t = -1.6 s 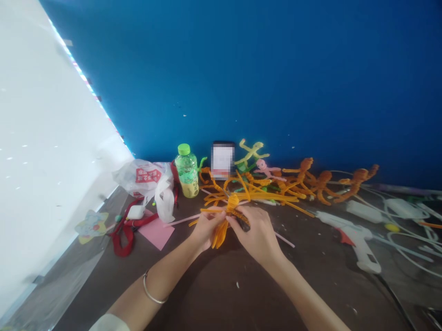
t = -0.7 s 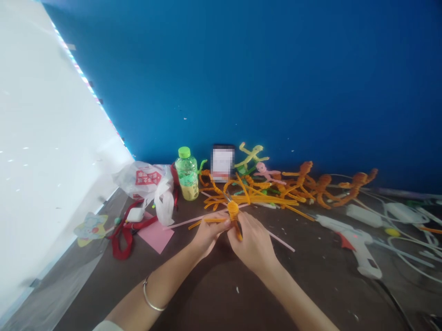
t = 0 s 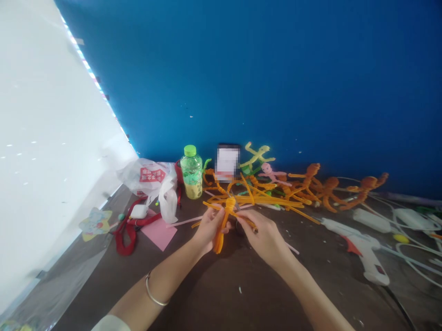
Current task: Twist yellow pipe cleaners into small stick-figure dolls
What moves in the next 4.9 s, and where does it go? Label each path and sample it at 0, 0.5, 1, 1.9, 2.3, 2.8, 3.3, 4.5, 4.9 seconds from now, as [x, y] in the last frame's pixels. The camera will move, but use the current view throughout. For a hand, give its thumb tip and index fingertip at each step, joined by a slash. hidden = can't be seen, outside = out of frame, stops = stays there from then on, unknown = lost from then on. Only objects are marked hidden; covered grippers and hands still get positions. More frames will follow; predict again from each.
yellow pipe cleaner doll: [227, 214] [225, 210] [227, 214] [227, 214] [226, 214] [225, 213] [228, 213] [226, 215] [236, 219]
single yellow pipe cleaner: hidden hidden hidden [258, 215] [262, 212] [265, 211] [263, 198] [245, 214] [264, 223]
left hand: [225, 209]/[223, 211] [221, 206]/[221, 206] [228, 217]/[228, 211] [231, 217]/[229, 214] [233, 218]/[232, 219] [230, 215]/[235, 215] [230, 214]/[231, 223] [226, 212]/[228, 221] [235, 217]/[236, 225]
right hand: [242, 218]/[235, 215] [264, 205]/[261, 215] [256, 208]/[251, 202] [274, 207]/[272, 210] [276, 206]/[273, 209] [277, 206]/[274, 205] [270, 210]/[274, 207] [247, 217]/[246, 217] [249, 224]/[242, 227]

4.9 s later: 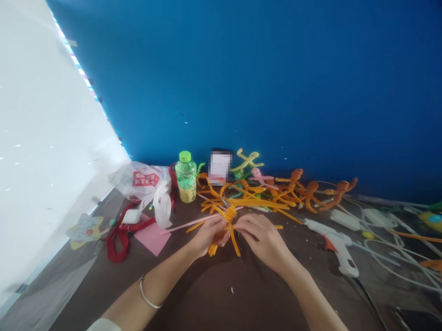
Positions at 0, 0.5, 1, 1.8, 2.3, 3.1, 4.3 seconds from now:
single yellow pipe cleaner: [254, 225] [261, 231] [259, 233] [254, 229] [258, 228] hidden [261, 229]
left hand: [227, 220]/[228, 227] [231, 226]/[233, 235] [231, 224]/[230, 222] [226, 226]/[228, 234] [228, 227]/[233, 234] [227, 225]/[225, 237] [229, 226]/[228, 237]

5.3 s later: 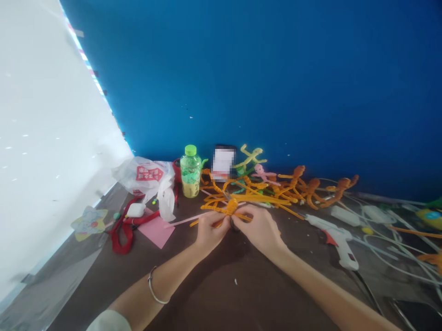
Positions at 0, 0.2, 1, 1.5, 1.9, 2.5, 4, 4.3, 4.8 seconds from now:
yellow pipe cleaner doll: [230, 211] [226, 207] [226, 208] [226, 207] [229, 210] [233, 213] [233, 214] [234, 214] [241, 221]
right hand: [236, 215]/[235, 217] [233, 212]/[231, 214] [231, 213]/[238, 205] [228, 220]/[228, 218] [233, 220]/[233, 223] [240, 220]/[237, 214] [237, 221]/[236, 220] [240, 226]/[233, 221] [250, 225]/[244, 222]

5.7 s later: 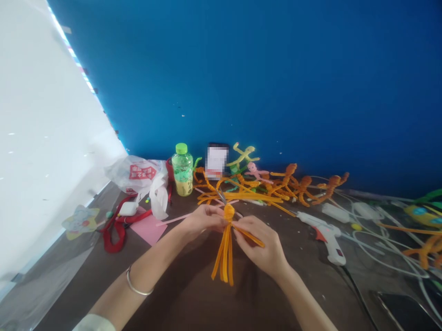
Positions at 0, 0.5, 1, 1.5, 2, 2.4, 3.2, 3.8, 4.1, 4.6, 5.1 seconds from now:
yellow pipe cleaner doll: [228, 229] [226, 231] [226, 235] [227, 237] [226, 232] [227, 225] [227, 229] [229, 228] [230, 227] [227, 222] [225, 219]
left hand: [230, 222]/[228, 220] [228, 227]/[226, 226] [228, 228]/[229, 230] [226, 228]/[232, 230] [228, 226]/[231, 227] [232, 226]/[236, 221] [231, 221]/[234, 226] [230, 226]/[234, 227] [229, 227]/[235, 228] [229, 217]/[232, 220] [230, 211]/[232, 216]
right hand: [238, 230]/[232, 224] [238, 233]/[230, 227] [244, 241]/[230, 233] [251, 250]/[232, 238] [238, 231]/[231, 231] [233, 224]/[232, 229] [238, 231]/[229, 228] [237, 226]/[234, 229] [237, 227]/[236, 230] [235, 225]/[235, 216] [234, 224]/[234, 228]

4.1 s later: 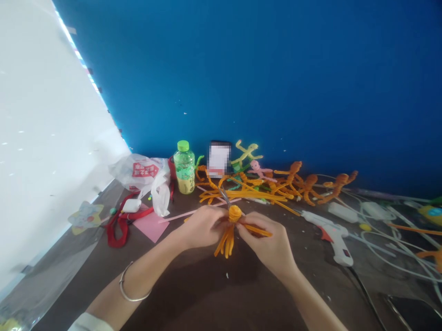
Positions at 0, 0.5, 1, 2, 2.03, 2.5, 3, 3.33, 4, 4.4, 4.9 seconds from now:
yellow pipe cleaner doll: [231, 224] [229, 219] [227, 216] [232, 221] [232, 220] [226, 214] [225, 217] [229, 219] [231, 222] [231, 223] [234, 222]
left hand: [231, 224]/[237, 226] [230, 214]/[233, 217] [231, 208]/[234, 214] [228, 222]/[225, 227] [228, 221]/[225, 226] [228, 208]/[226, 218] [229, 206]/[230, 217] [234, 212]/[236, 218] [235, 215]/[235, 223] [235, 219]/[229, 226] [232, 220]/[234, 223]
right hand: [239, 224]/[238, 227] [237, 222]/[236, 214] [236, 221]/[236, 225] [245, 221]/[241, 224] [244, 221]/[241, 224] [241, 228]/[230, 216] [245, 223]/[234, 216] [236, 220]/[234, 216] [239, 219]/[236, 219] [237, 222]/[237, 223] [239, 221]/[237, 223]

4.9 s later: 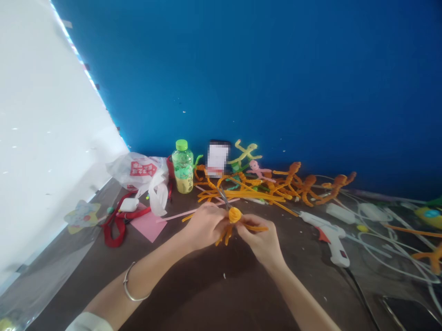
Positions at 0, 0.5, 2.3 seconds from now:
left hand: [230, 220]/[231, 224] [232, 215]/[235, 213] unknown
right hand: [237, 222]/[235, 224] [235, 220]/[235, 212] [239, 220]/[236, 220]

